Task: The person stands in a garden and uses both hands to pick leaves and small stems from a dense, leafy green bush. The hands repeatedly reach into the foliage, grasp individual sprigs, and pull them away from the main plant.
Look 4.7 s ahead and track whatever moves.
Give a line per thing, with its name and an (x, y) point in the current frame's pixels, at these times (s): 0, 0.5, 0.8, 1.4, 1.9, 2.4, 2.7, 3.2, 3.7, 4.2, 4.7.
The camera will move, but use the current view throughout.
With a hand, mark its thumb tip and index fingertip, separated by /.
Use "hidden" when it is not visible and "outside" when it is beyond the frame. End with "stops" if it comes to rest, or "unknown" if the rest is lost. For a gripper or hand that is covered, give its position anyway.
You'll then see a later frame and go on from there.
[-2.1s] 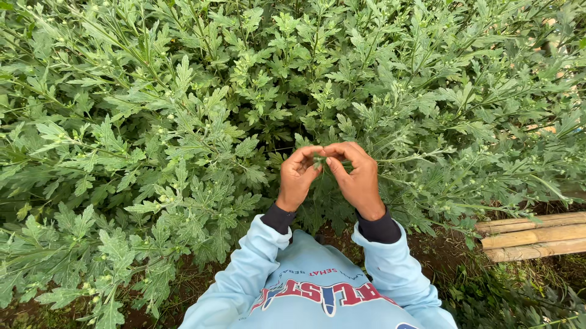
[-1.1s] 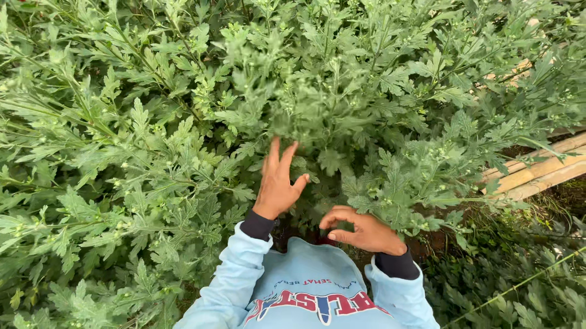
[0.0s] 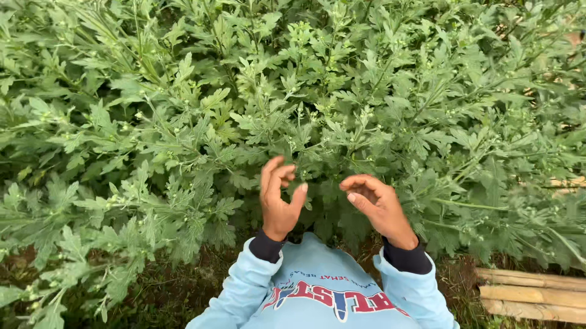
leafy green stem with flower buds: (300, 151) (337, 192) (342, 197) (321, 187) (326, 193) (323, 193) (324, 180) (334, 197) (335, 195) (339, 201) (334, 200)
left hand: (303, 184)/(294, 171) (336, 192)/(343, 187) (339, 195)/(342, 192) (317, 186)/(320, 184) (322, 189)/(326, 185) (320, 187)/(324, 183) (308, 191)/(316, 184) (330, 193)/(330, 190) (329, 193)/(334, 189) (335, 196)/(339, 195) (329, 197)/(331, 195)
right hand: (348, 195)/(344, 184) (361, 197)/(358, 192) (350, 201)/(350, 195) (344, 190)/(342, 188) (332, 191)/(325, 188) (349, 194)/(348, 194) (354, 190)/(351, 193) (356, 194)/(352, 191) (338, 195)/(339, 192) (351, 192)/(345, 184) (369, 186)/(367, 189)

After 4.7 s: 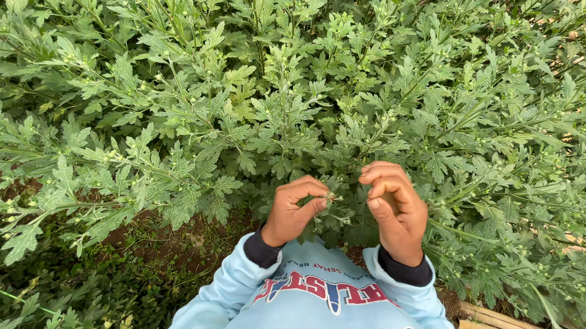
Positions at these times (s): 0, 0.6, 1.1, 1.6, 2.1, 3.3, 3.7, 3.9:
leafy green stem with flower buds: (332, 201) (318, 206) (319, 210) (317, 215) (315, 216) (308, 200) (309, 202) (316, 200)
left hand: (328, 197)/(330, 195) (312, 205)/(314, 205) (322, 201)/(325, 201) (322, 206)/(323, 202) (318, 202)/(323, 204) (311, 187)/(313, 185) (310, 184)/(314, 181) (283, 186)/(287, 177)
right hand: (371, 196)/(368, 199) (326, 194)/(330, 193) (329, 197)/(330, 200) (329, 203)/(333, 205) (331, 203)/(328, 199) (356, 218)/(353, 213) (331, 217)/(327, 215) (336, 210)/(338, 209)

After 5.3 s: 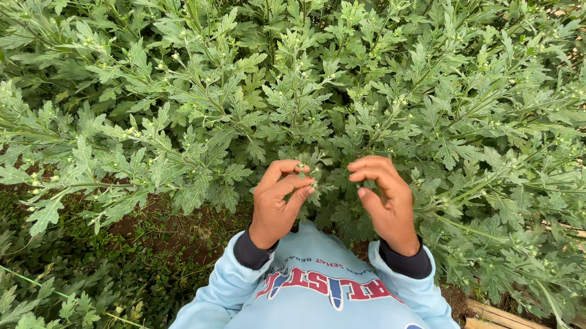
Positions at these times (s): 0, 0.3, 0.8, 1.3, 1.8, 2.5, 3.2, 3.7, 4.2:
leafy green stem with flower buds: (309, 177) (304, 179) (302, 170) (305, 164) (282, 152) (264, 143) (262, 172) (273, 174) (289, 192)
left hand: (310, 181)/(314, 180) (304, 180)/(306, 177) (289, 198)/(291, 195) (304, 175)/(309, 167) (287, 163)/(289, 160) (268, 163)/(271, 165) (264, 195)/(264, 194) (234, 172)/(244, 169) (282, 178)/(287, 183)
right hand: (359, 186)/(351, 180) (332, 188)/(324, 179) (327, 179)/(320, 179) (321, 171)/(316, 171) (312, 171)/(306, 170) (306, 166)/(303, 167) (270, 154)/(269, 149) (283, 158)/(284, 158) (288, 172)/(289, 174)

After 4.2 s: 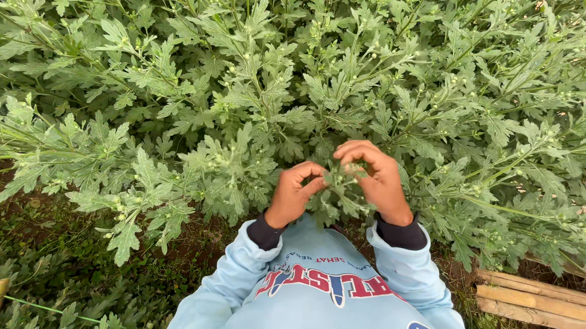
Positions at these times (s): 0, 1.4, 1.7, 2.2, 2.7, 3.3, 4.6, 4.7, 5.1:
leafy green stem with flower buds: (339, 186) (307, 248) (301, 261) (299, 249) (299, 247) (300, 246) (300, 191) (301, 190) (328, 166)
left hand: (325, 172)/(329, 177) (307, 210)/(315, 207) (308, 228)/(315, 226) (307, 205)/(308, 206) (307, 203)/(307, 203) (309, 204)/(311, 206) (303, 165)/(307, 167) (301, 160)/(304, 168) (285, 167)/(288, 166)
right hand: (341, 165)/(340, 167) (351, 187)/(345, 185) (338, 204)/(331, 204) (316, 202)/(317, 203) (312, 202)/(313, 199) (321, 196)/(314, 197) (329, 211)/(326, 206) (321, 211)/(326, 206) (342, 187)/(338, 184)

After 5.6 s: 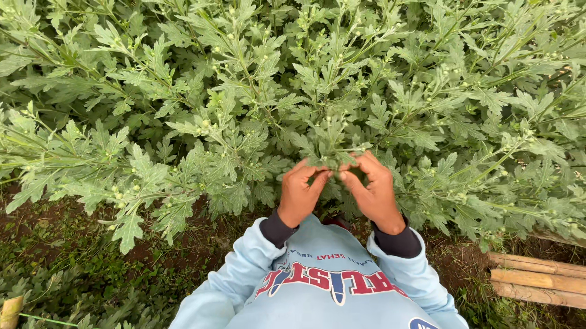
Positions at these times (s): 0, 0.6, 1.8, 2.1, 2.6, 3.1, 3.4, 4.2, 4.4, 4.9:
leafy green stem with flower buds: (331, 151) (331, 149) (331, 146) (335, 144) (341, 144) (358, 172) (376, 175) hidden hidden hidden
left hand: (330, 170)/(329, 168) (331, 170)/(332, 165) (328, 165)/(330, 163) (331, 167)/(330, 164) (319, 159)/(319, 149) (322, 170)/(328, 147) (323, 189)/(337, 179) (334, 174)/(335, 174) stops
right hand: (345, 170)/(343, 173) (352, 169)/(350, 171) (347, 171)/(341, 168) (343, 167)/(343, 165) (357, 167)/(353, 167) (315, 232)/(305, 225) (328, 189)/(317, 182) (342, 171)/(337, 172) (332, 174)/(333, 173) (342, 173)/(335, 174)

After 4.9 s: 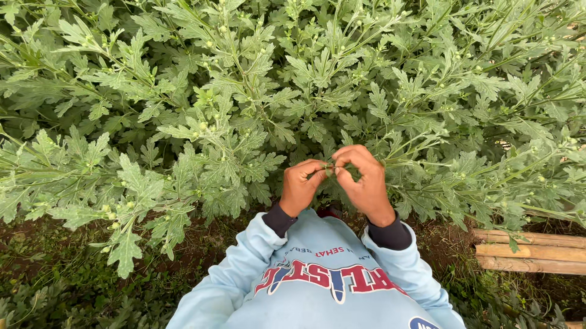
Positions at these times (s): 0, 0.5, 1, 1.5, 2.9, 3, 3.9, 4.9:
leafy green stem with flower buds: hidden hidden hidden (367, 151) (367, 151) (428, 92) (432, 120) (439, 118)
left hand: (328, 167)/(332, 166) (324, 166)/(331, 162) (328, 167)/(335, 165) (324, 164)/(332, 161) (402, 110)/(395, 97) (405, 112)/(408, 103) (424, 129)/(429, 130) (432, 128)/(433, 133)
right hand: (341, 166)/(334, 167) (330, 168)/(325, 165) (333, 168)/(330, 171) (338, 219)/(334, 219) (440, 128)/(432, 124) (439, 127)/(432, 121) (440, 130)/(440, 127) (447, 132)/(451, 127)

